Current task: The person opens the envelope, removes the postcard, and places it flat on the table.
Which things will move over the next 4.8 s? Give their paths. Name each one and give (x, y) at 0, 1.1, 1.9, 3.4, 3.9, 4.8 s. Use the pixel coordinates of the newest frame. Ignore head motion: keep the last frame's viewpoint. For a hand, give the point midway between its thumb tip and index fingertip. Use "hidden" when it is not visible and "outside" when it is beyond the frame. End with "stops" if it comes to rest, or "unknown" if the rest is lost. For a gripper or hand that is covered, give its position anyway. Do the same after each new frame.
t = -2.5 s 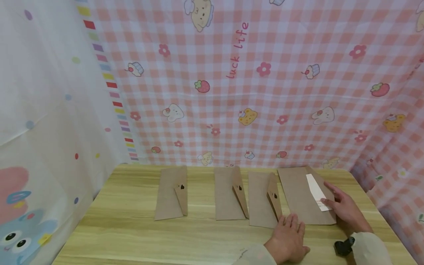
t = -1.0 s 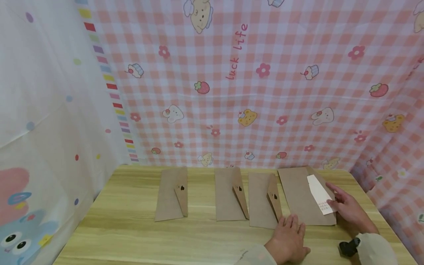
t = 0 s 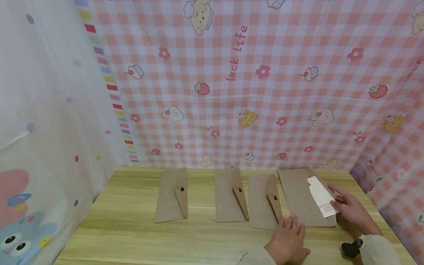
white postcard with red lettering: (322, 197) (326, 199) (330, 202) (337, 201) stops
right hand: (323, 190) (328, 192) (332, 193) (335, 189) stops

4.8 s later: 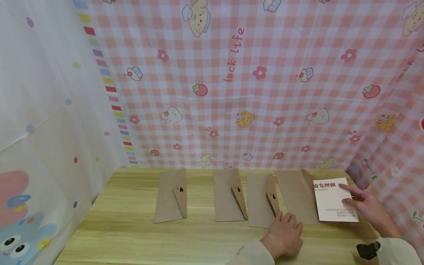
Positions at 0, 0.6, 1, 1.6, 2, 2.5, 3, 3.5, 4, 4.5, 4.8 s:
white postcard with red lettering: (335, 199) (334, 204) (332, 208) (332, 217) (331, 224) (330, 233) (331, 242) (328, 245) (328, 248) stops
right hand: (332, 188) (331, 190) (330, 192) (329, 197) (328, 203) (327, 212) (328, 220) (326, 223) (327, 226) stops

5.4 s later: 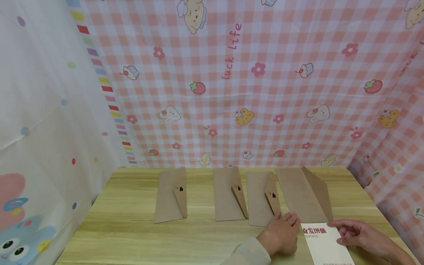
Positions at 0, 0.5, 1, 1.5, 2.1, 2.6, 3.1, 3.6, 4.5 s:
right hand: (327, 227) (326, 228) (327, 228) (327, 225) (319, 212) (303, 202) (286, 197) (272, 190) (263, 189)

